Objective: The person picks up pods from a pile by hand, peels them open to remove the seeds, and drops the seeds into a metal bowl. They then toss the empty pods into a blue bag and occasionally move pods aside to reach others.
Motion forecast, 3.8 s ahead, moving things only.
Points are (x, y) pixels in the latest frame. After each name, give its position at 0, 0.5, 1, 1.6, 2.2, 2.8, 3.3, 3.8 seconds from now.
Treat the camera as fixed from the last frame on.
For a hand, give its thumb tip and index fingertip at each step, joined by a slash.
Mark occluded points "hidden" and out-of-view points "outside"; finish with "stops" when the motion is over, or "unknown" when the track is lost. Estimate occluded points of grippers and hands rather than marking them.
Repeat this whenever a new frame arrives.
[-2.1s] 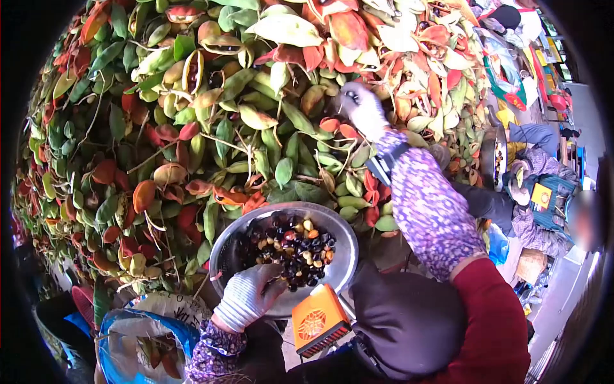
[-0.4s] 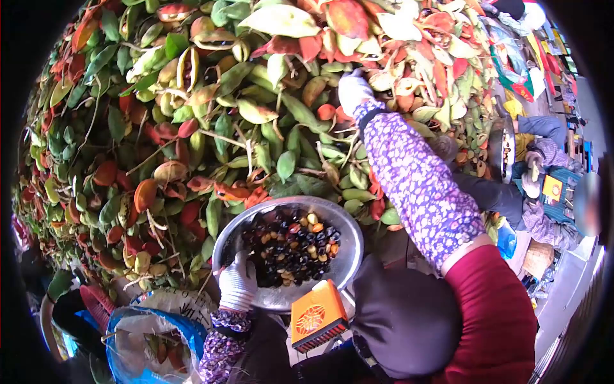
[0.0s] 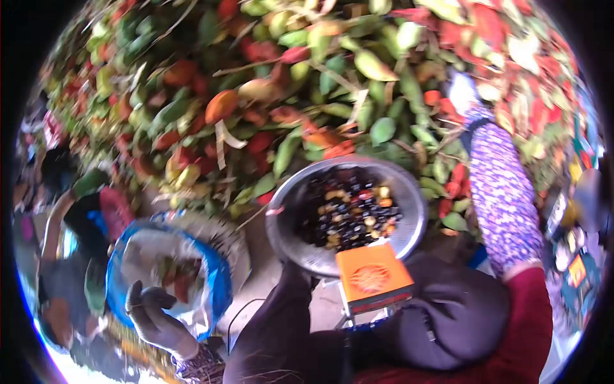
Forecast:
orange-yellow pod: hidden hidden hidden hidden hidden hidden (390, 173) (331, 206)
pale cream pod: hidden hidden (496, 93) (496, 93) (477, 90) hidden hidden hidden
left hand: (150, 294)/(142, 278) (156, 280)/(141, 267) (269, 225)/(267, 202) (301, 236)/(302, 217) (311, 239)/(313, 223) (330, 240)/(333, 223) (388, 193)/(370, 151) (299, 176)/(333, 175)
right hand: (446, 79)/(448, 71) (463, 98)/(459, 84) (463, 107)/(463, 103) (460, 124)/(457, 121) (466, 99)/(472, 93) (463, 93)/(476, 89) (406, 176)/(401, 158) (361, 216)/(350, 196)

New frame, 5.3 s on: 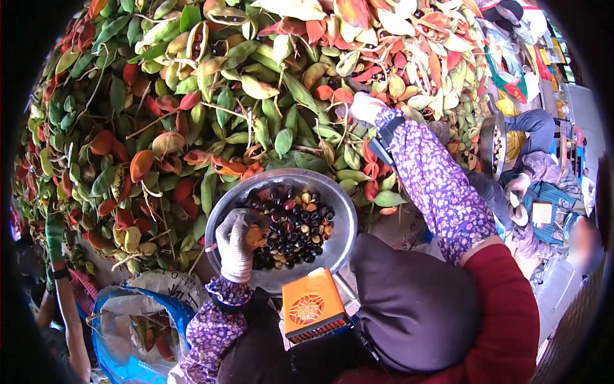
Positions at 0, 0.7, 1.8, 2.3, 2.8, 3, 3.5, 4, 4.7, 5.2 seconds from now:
orange-yellow pod: (255, 236) (270, 198) hidden (271, 264) (232, 226) (225, 232) (243, 218) (250, 227) (110, 375) outside
small red pod with stem: hidden hidden (276, 238) (285, 259) (257, 247) (256, 239) hidden hidden (131, 359) outside
left hand: (243, 217)/(253, 220) (273, 216)/(274, 206) (294, 240)/(285, 240) (262, 234)/(285, 251) (236, 246)/(247, 233) (250, 254)/(239, 220) (263, 228)/(259, 225) (267, 243)/(256, 214) (108, 360)/(93, 346) outside
right hand: (345, 111)/(357, 119) (282, 215)/(268, 184) (293, 245)/(272, 218) (282, 237)/(258, 229) (295, 212)/(280, 206) (290, 215)/(276, 212) (272, 239)/(275, 227) (276, 246)/(271, 241) (365, 86)/(357, 77) (340, 82)/(327, 76)

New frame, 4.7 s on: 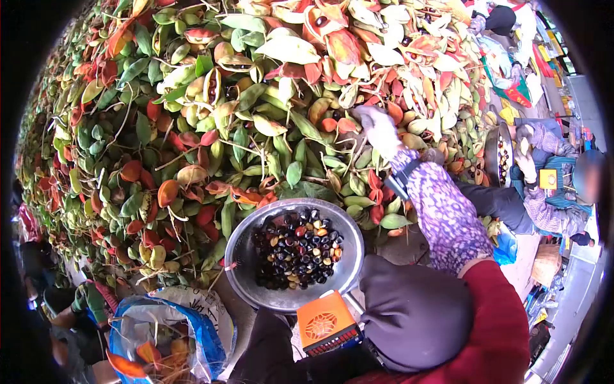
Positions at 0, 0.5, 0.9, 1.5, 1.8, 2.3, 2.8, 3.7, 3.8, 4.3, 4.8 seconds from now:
orange-yellow pod: (127, 365) outside hidden hidden hidden hidden hidden hidden hidden hidden hidden
small red pod with stem: (150, 353) (128, 381) hidden hidden hidden hidden hidden hidden hidden hidden hidden
yellow-green pod: hidden hidden hidden hidden hidden (354, 101) (272, 230) (266, 248) (264, 245) (279, 244) (255, 250)
left hand: (128, 351)/(114, 340) outside/(121, 381) (185, 361)/(178, 355) (178, 320)/(175, 306) (227, 275)/(226, 259) (281, 245)/(285, 234) (240, 215)/(265, 209) (249, 238)/(266, 232) (251, 236)/(265, 232) (262, 237)/(274, 234) (236, 240)/(248, 233)
right hand: (364, 118)/(356, 110) (343, 114)/(331, 109) (346, 124)/(336, 115) (352, 159)/(344, 146) (362, 128)/(356, 115) (354, 115)/(356, 105) (274, 238)/(272, 228) (282, 262)/(263, 251) (279, 256)/(267, 249) (293, 254)/(290, 246) (343, 193)/(338, 186)

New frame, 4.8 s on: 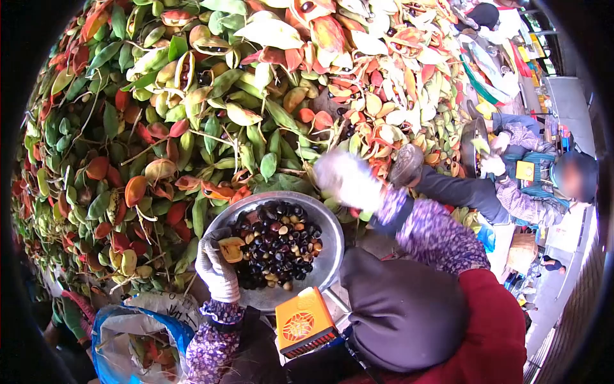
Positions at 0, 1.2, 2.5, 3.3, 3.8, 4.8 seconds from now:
yellow-green pod: (231, 250) (240, 262) (248, 255) (258, 263) (256, 263) (249, 264)
left hand: (210, 240)/(223, 232) (218, 250)/(231, 245) (228, 239)/(240, 237) (245, 240)/(254, 241) (244, 239)/(253, 241) (234, 241)/(245, 241)
right hand: (323, 185)/(318, 177) (344, 139)/(347, 140) (330, 130)/(331, 128) (340, 110)/(344, 108) (341, 114)/(343, 112) (358, 80)/(346, 81)

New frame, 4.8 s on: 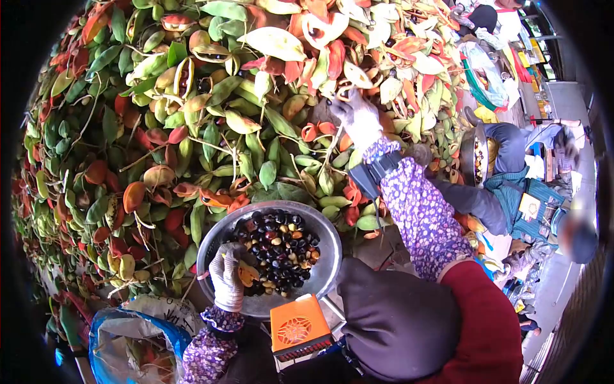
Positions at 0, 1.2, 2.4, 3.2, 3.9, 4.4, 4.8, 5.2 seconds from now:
yellow-green pod: (247, 274) (238, 280) (260, 282) (252, 285) (254, 283) (248, 285) (241, 291) hidden
cluster of red-orange pods on a stem: (324, 43) (179, 257) (205, 256) (204, 259) (219, 259) (229, 253) (226, 267) (218, 285)
left hand: (232, 251)/(242, 250) (220, 248)/(235, 235) (248, 248)/(255, 240) (249, 250)/(233, 233) (238, 258)/(241, 247) (241, 252)/(236, 244) (234, 254)/(232, 248) (244, 275)/(224, 264)
right hand: (358, 89)/(346, 89) (264, 270)/(242, 247) (281, 259)/(267, 242) (261, 272)/(242, 260) (260, 277)/(245, 251) (281, 296)/(259, 285) (270, 273)/(259, 244) (262, 244)/(266, 251)

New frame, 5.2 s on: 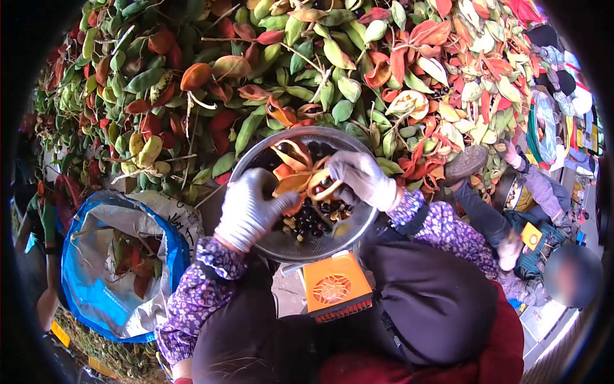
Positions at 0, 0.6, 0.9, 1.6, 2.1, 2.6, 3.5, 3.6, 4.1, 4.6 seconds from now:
yellow-green pod: hidden hidden hidden hidden hidden (265, 231) (278, 225) (280, 225) (270, 227) (267, 232)
cluster of red-orange pods on a stem: (304, 176) (304, 201) (296, 211) (289, 200) (313, 199) (301, 204) (298, 199) (300, 201) (296, 195) (294, 185)
left hand: (293, 195)/(272, 178) (290, 181)/(292, 188) (283, 181)/(292, 194) (262, 169)/(270, 186) (315, 214)/(306, 191) (299, 206)/(297, 201) (287, 183)/(284, 185) (285, 181)/(284, 184) (278, 184)/(285, 187) (273, 178)/(281, 175)
right hand: (329, 168)/(326, 178) (313, 192)/(304, 175) (315, 206)/(292, 197) (321, 223)/(308, 195) (309, 176)/(309, 182) (312, 199)/(305, 178) (308, 206)/(312, 180) (309, 203)/(312, 180) (326, 198)/(321, 186) (327, 232)/(320, 178)

